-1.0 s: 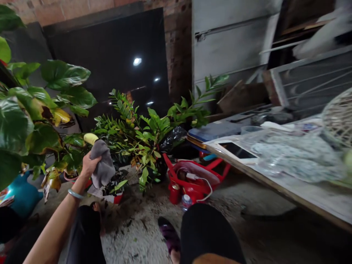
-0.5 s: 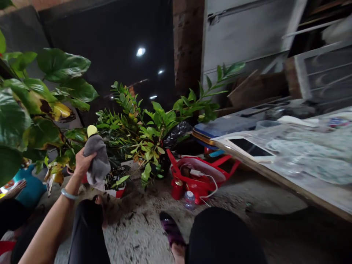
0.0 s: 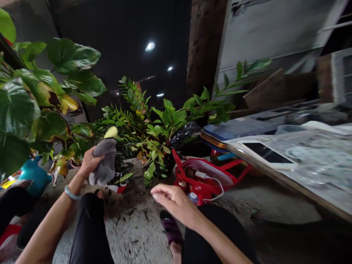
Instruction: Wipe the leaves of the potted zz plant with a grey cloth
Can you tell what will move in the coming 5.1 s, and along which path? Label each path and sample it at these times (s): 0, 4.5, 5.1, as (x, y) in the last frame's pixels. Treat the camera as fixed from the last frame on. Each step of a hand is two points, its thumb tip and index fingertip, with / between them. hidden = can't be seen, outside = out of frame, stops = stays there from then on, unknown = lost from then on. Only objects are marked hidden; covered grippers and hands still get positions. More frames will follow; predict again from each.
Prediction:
grey cloth with yellow underside: (105, 160) hidden (93, 179)
right hand: (152, 195)/(151, 199) (140, 169)/(140, 168) (141, 170)/(141, 169)

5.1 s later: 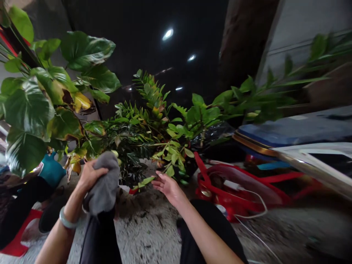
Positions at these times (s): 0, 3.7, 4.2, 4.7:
grey cloth with yellow underside: (105, 182) (114, 199) (113, 193) (115, 171)
left hand: (108, 171)/(107, 165) (116, 186)/(123, 180) (115, 183)/(119, 177) (116, 162)/(118, 156)

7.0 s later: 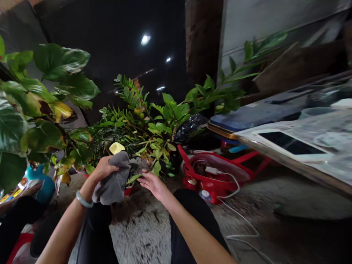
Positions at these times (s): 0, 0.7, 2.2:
grey cloth with yellow underside: (113, 177) (123, 209) hidden
left hand: (118, 167)/(121, 161) (125, 194)/(124, 184) (146, 190)/(145, 188)

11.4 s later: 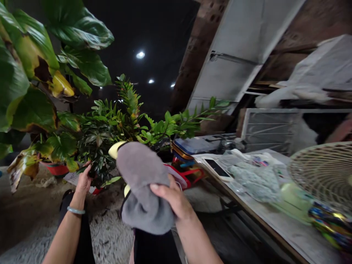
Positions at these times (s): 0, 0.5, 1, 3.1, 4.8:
grey cloth with yellow underside: (143, 187) (173, 225) (168, 166) (169, 160) (98, 170)
left hand: (91, 165)/(90, 161) (108, 170)/(113, 174) (117, 150)/(120, 149) (126, 163)/(123, 162) (92, 168)/(90, 171)
right hand: (146, 180)/(141, 173) (179, 218)/(168, 205) (176, 158)/(171, 160) (174, 155)/(171, 156) (95, 172)/(96, 168)

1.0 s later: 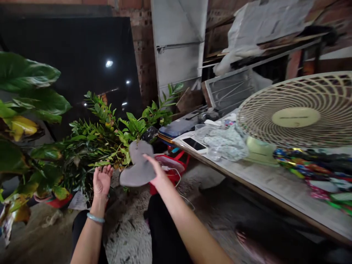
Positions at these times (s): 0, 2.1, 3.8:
grey cloth with yellow underside: (139, 166) (142, 158) (81, 192)
left hand: (97, 166)/(101, 164) (110, 175)/(108, 175) (82, 191)/(81, 195)
right hand: (141, 156)/(140, 159) (144, 153)/(143, 154) (77, 195)/(79, 191)

